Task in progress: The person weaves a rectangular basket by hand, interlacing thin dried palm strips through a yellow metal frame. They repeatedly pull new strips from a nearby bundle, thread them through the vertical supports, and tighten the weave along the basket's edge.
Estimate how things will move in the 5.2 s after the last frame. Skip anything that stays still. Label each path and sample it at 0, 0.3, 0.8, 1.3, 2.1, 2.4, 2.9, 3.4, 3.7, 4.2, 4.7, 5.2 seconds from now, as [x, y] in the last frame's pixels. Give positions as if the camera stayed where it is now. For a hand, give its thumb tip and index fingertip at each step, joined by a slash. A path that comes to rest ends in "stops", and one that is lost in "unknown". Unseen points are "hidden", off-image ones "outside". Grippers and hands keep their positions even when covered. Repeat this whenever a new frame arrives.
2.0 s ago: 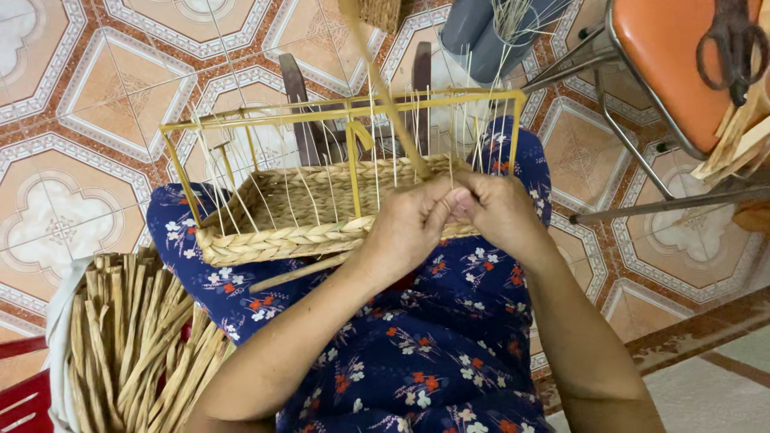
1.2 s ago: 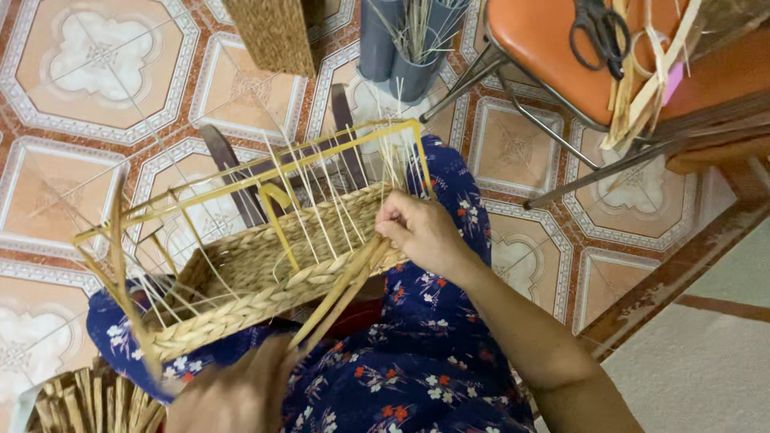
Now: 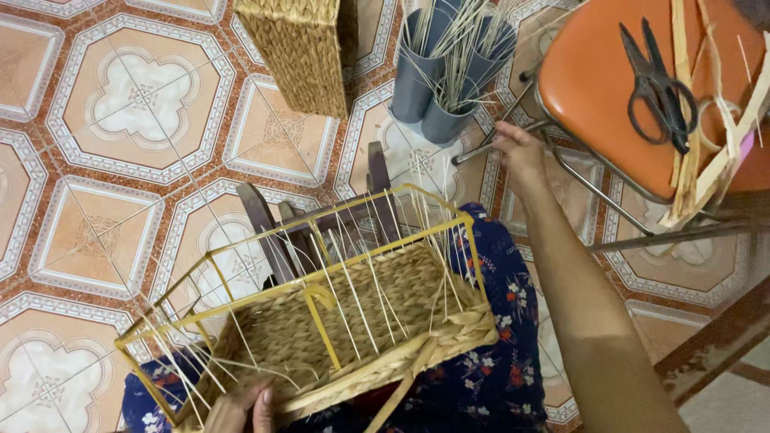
woven basket with yellow metal frame: [322, 315] [321, 318] [317, 309] [313, 354] stops
thin white cord: hidden [481, 102] [523, 81] [484, 385] outside outside outside outside outside [283, 425] [330, 396] [347, 386]
long dried palm strip: [337, 385] [352, 386] [336, 383] outside stops
left hand: [268, 386]/[269, 374] [274, 380]/[277, 366] [270, 382]/[267, 366] [384, 369]/[400, 317] outside/[409, 401] outside/[439, 423] outside outside outside outside/[325, 430] [350, 416]/[368, 397] [373, 414]/[384, 390]
right hand: [496, 133]/[494, 117] [466, 107]/[482, 78] [558, 99]/[560, 76] [642, 388]/[638, 394] [491, 353]/[490, 334] [424, 352]/[418, 334] [431, 319]/[411, 301] [335, 209]/[323, 205] [508, 49]/[497, 63] [649, 128]/[644, 130] [459, 423]/[463, 393] [410, 407]/[410, 381]

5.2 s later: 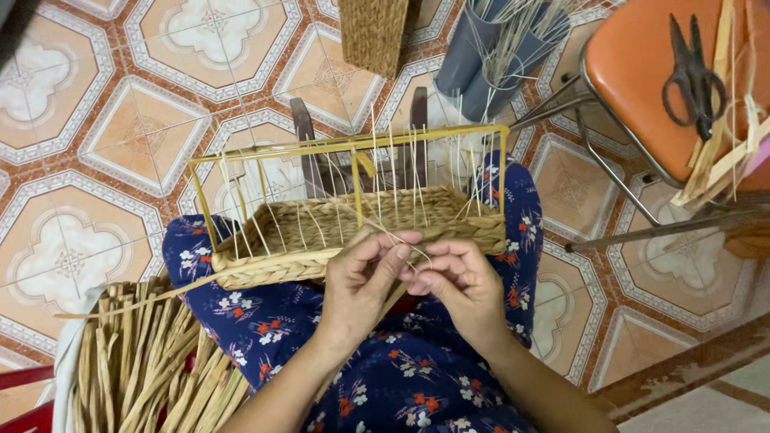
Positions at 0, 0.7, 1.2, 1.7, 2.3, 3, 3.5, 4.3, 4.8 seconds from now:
thin white cord: [385, 233] [403, 223] [557, 196] [483, 179] [457, 176] [450, 177] [442, 162] stops
long dried palm strip: [223, 274] [223, 274] [223, 274] [227, 270] [229, 270] [232, 269] [205, 267] [394, 260] [239, 254]
short dried palm strip: [391, 301] [391, 301] [325, 389] [343, 389] [347, 362] [355, 348] [377, 218] [289, 222] hidden
left hand: [406, 249]/[416, 238] [414, 235]/[423, 232] [438, 262]/[426, 248] [448, 260]/[440, 255] [449, 243]/[430, 246] [427, 233]/[428, 225] [394, 210]/[409, 220] [368, 236]/[365, 230] [355, 235]/[366, 224]
right hand: [428, 273]/[434, 252] [429, 269]/[428, 259] [506, 220]/[502, 215] [456, 218]/[458, 220] [452, 202]/[447, 195] [467, 199]/[462, 189] [434, 221]/[437, 212] [428, 219]/[428, 216] [418, 232]/[414, 217]

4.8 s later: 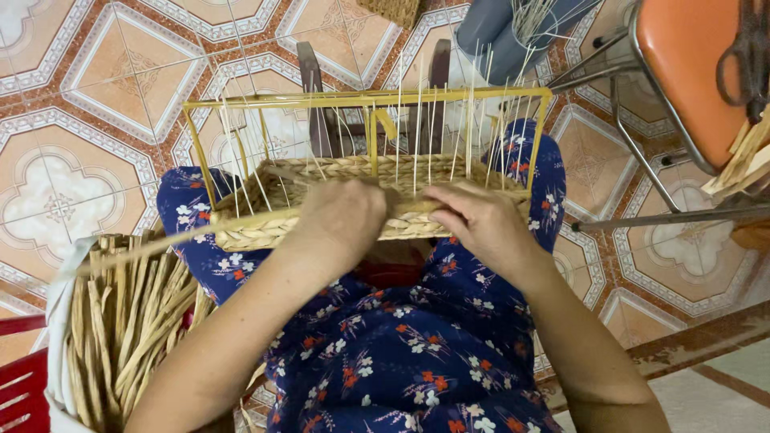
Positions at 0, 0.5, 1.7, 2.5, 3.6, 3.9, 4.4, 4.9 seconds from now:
thin white cord: [469, 135] [469, 135] [460, 157] hidden hidden hidden hidden hidden
long dried palm strip: [241, 224] [342, 90] [218, 253] [216, 301] [176, 278] [177, 276] [180, 278] [197, 297]
short dried palm strip: hidden hidden [390, 278] [399, 134] [378, 211] [379, 211] [381, 210] hidden
left hand: [367, 209]/[379, 197] [397, 214]/[400, 195] [380, 211]/[370, 198] [409, 194]/[421, 181] [394, 115]/[388, 100] [384, 94]/[377, 97] [385, 108]/[378, 101] [393, 229]/[400, 205]
right hand: [435, 208]/[431, 193] [441, 194]/[443, 188] [438, 191]/[434, 187] [433, 197]/[431, 186] [425, 196]/[422, 192] [427, 195]/[422, 192] [427, 196]/[422, 192] [425, 194]/[424, 166]

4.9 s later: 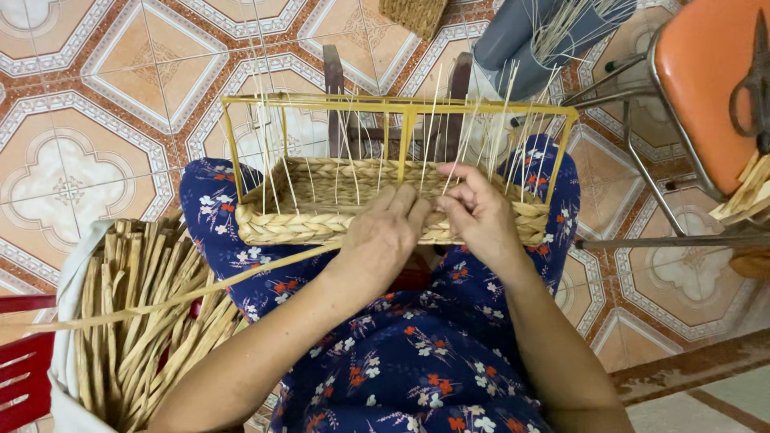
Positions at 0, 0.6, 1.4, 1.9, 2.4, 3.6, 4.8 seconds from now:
long dried palm strip: [217, 286] [365, 109] [391, 218] [217, 254] [227, 274] [295, 121] [224, 217]
short dried palm strip: hidden hidden [400, 226] [409, 182] [418, 140] hidden hidden
left hand: [414, 231]/[423, 208] [421, 198]/[419, 186] [380, 220]/[367, 212] [382, 211]/[389, 196] [392, 183]/[396, 157] [370, 213]/[358, 203] [346, 240]/[360, 211]
right hand: [444, 199]/[445, 172] [432, 200]/[434, 193] [422, 194]/[425, 188] [409, 213]/[409, 197] [413, 196]/[416, 189] [391, 206]/[390, 198] [403, 185]/[402, 177]

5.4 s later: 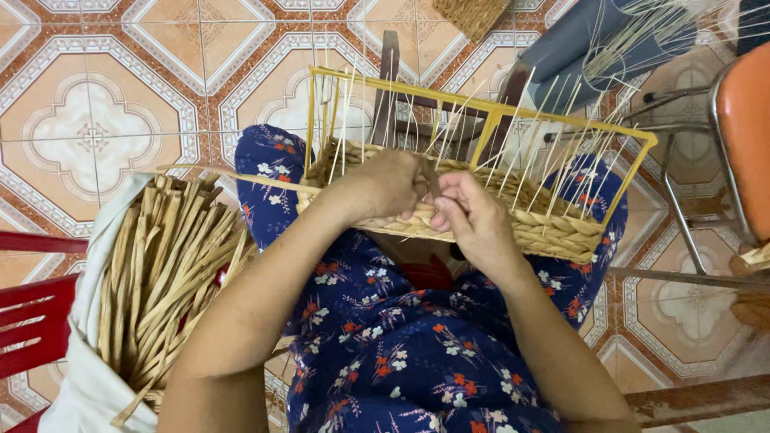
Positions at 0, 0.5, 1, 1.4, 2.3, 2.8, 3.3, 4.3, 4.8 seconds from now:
woven basket with yellow metal frame: [463, 172] [464, 170] [458, 169] [481, 173] [497, 172] [481, 169] [492, 172] stops
long dried palm strip: [271, 183] [259, 194] [346, 256] [346, 256] [346, 256] [346, 256] [346, 256] [265, 307] [286, 245]
wide dried palm strip: hidden hidden hidden hidden [158, 192] [262, 127] [303, 239] [315, 257] [291, 266]
left hand: [420, 187]/[419, 189] [400, 209]/[391, 201] [272, 163]/[268, 149] [319, 211]/[310, 181] [181, 192]/[172, 193] [283, 144]/[273, 124] [458, 216]/[464, 195] [443, 223]/[447, 203] [417, 238]/[433, 208]
right hand: [441, 200]/[437, 187] [429, 205]/[420, 194] [618, 197]/[631, 180] [624, 203]/[616, 190] [627, 201]/[617, 192] [590, 196]/[600, 177] [469, 205]/[470, 201] [467, 215]/[468, 211] [471, 191]/[470, 192]

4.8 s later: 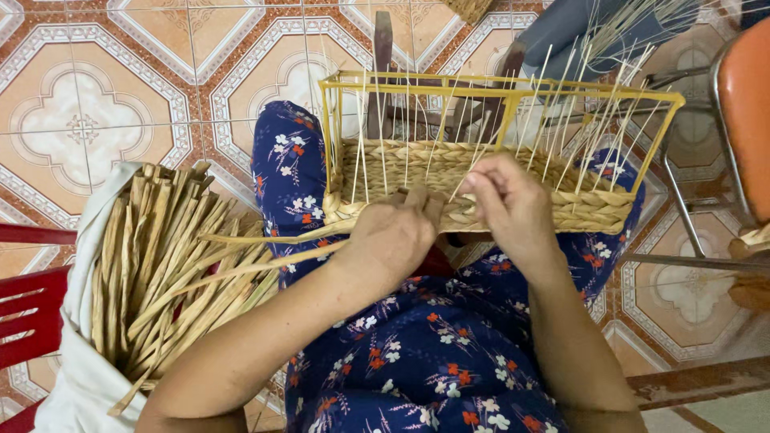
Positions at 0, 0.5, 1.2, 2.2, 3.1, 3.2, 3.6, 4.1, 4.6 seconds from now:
long dried palm strip: [283, 239] [266, 245] [272, 212] [270, 181] [368, 209] hidden hidden hidden hidden
wide dried palm strip: [289, 260] [337, 125] [394, 226] [325, 162] [362, 229] [257, 250] [368, 194] [252, 244] [359, 215]
left hand: [416, 230]/[432, 199] [430, 198]/[417, 194] [389, 204]/[386, 183] [405, 169]/[404, 167] [351, 222]/[343, 188] [379, 245]/[376, 195] [350, 200]/[342, 184] [395, 206]/[400, 191] [343, 223]/[333, 196]
right hand: [470, 181]/[469, 181] [442, 196]/[442, 187] [432, 190]/[430, 183] [427, 187]/[424, 180] [402, 189]/[404, 182] [408, 180]/[409, 170] [387, 199]/[388, 188] [403, 189]/[394, 168] [395, 185]/[394, 178]

